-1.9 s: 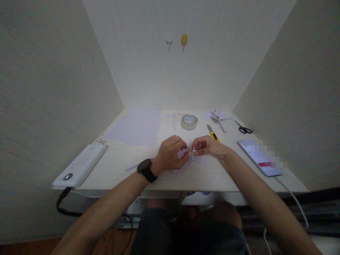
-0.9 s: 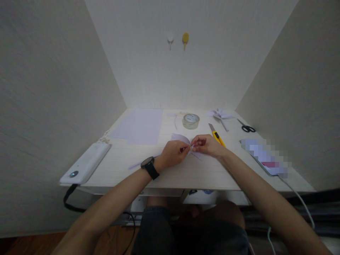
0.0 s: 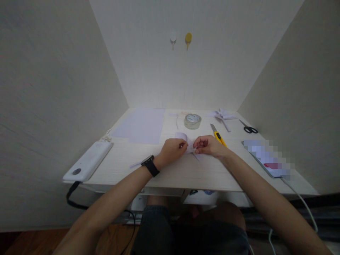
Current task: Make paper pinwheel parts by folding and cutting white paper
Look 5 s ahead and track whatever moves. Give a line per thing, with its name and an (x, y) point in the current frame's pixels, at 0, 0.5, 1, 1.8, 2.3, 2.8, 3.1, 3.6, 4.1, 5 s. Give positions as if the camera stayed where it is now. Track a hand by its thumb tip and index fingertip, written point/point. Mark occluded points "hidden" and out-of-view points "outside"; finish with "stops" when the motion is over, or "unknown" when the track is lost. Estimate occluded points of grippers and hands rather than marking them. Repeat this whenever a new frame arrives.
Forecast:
white paper pinwheel square: (189, 145) (186, 155) (189, 166) (187, 166) (190, 168) (186, 157) (185, 159) (184, 156) (179, 159) (180, 160)
small thin pin stick: hidden (197, 160) (201, 166) (202, 163) (198, 154) (195, 152) (192, 152) hidden hidden (197, 158)
left hand: (187, 144)/(186, 149) (192, 149)/(199, 139) (190, 149)/(193, 148) (195, 153)/(196, 152) (189, 153)/(191, 154) (188, 150)/(190, 149) (188, 147)/(190, 149) (187, 150)/(191, 142) (183, 152)/(188, 146) (183, 153)/(187, 147)
right hand: (194, 154)/(195, 149) (199, 164)/(194, 159) (208, 169)/(201, 165) (207, 168)/(201, 162) (200, 158)/(198, 152) (198, 155)/(196, 150) (195, 157)/(194, 152) (199, 164)/(195, 158) stops

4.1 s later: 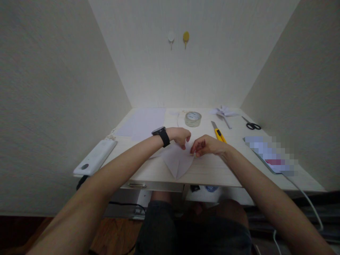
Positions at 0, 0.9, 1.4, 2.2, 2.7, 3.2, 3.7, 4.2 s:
white paper pinwheel square: (178, 156) (180, 157) (181, 156) (182, 156) (181, 155) (181, 155) (183, 151) (184, 144)
small thin pin stick: hidden (195, 155) (194, 154) (195, 149) (189, 151) (190, 151) (188, 151) (187, 150)
left hand: (182, 149)/(187, 143) (182, 150)/(186, 144) (187, 144)/(189, 138) (187, 146)/(189, 144) (186, 151)/(190, 146) stops
right hand: (196, 158)/(192, 153) (196, 158)/(193, 153) (196, 157)/(193, 152) (194, 154)/(192, 149) (190, 153)/(190, 149) (189, 154)/(191, 149) (186, 156)/(188, 150) (186, 156)/(181, 146)

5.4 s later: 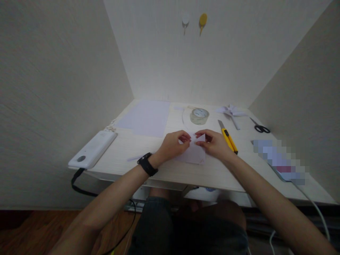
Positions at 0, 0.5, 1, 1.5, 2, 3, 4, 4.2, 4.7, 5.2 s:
white paper pinwheel square: (192, 149) (193, 146) (190, 144) (189, 144) (191, 143) stops
small thin pin stick: hidden (209, 128) (204, 140) (203, 141) (209, 138) (207, 139) (205, 136) (206, 137) (208, 138) (204, 141)
left hand: (189, 142)/(190, 139) (193, 135)/(192, 136) (190, 134)/(189, 134) (188, 133)/(188, 134) (191, 127)/(190, 132) (194, 134)/(193, 132) (193, 137)/(193, 134) stops
right hand: (195, 142)/(196, 136) (206, 130)/(208, 128) (201, 141)/(203, 140) (201, 143)/(201, 142) (203, 137)/(204, 138) (202, 139)/(201, 140) (201, 136)/(201, 134) (202, 138)/(200, 132) (203, 139)/(201, 141) (206, 143)/(198, 140)

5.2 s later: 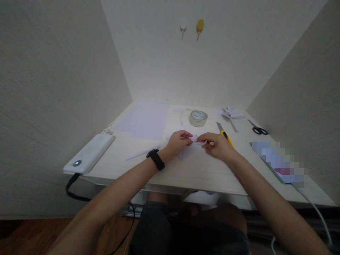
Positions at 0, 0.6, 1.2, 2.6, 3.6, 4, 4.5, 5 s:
white paper pinwheel square: (191, 146) (192, 146) (190, 148) (192, 139) (189, 135) (190, 137) (191, 136) (191, 141)
left hand: (192, 141)/(192, 137) (191, 141)/(193, 135) (192, 141)/(193, 135) (192, 140)/(193, 134) (192, 140)/(188, 135) (194, 142)/(192, 135) (188, 135)/(187, 131) (185, 134)/(186, 126)
right hand: (205, 145)/(197, 142) (203, 144)/(200, 140) (194, 146)/(193, 143) (193, 144)/(193, 138) (193, 145)/(194, 135) (194, 144)/(195, 136) (196, 141)/(198, 134) (201, 140)/(202, 133)

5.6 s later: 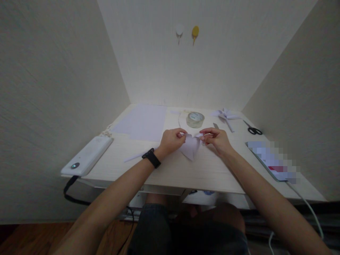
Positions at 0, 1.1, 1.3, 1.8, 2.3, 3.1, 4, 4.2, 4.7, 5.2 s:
left hand: (185, 136)/(187, 134) (181, 136)/(184, 130) (184, 137)/(186, 141) (186, 138)/(186, 137) (191, 144)/(189, 141) (192, 138)/(190, 137) (190, 138)/(189, 136) (190, 138)/(190, 137) (190, 136)/(189, 135) (190, 135)/(191, 132)

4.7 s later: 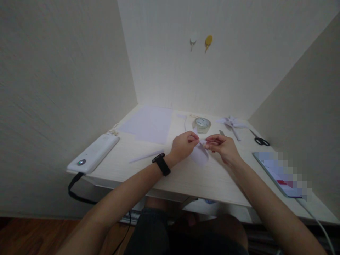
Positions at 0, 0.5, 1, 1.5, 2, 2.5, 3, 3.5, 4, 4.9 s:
left hand: (198, 141)/(197, 140) (199, 140)/(199, 137) (198, 143)/(199, 139) (200, 143)/(201, 139) (198, 144)/(199, 137) (202, 145)/(199, 137) (200, 146)/(201, 136) (203, 139)/(197, 137) (205, 142)/(201, 140) (202, 140)/(202, 137)
right hand: (203, 146)/(206, 141) (204, 146)/(207, 140) (204, 147)/(207, 140) (204, 147)/(208, 140) (205, 143)/(207, 138) (206, 141)/(208, 135) (205, 141)/(209, 135) (206, 139)/(211, 136) (206, 139)/(211, 137) (209, 139)/(214, 133)

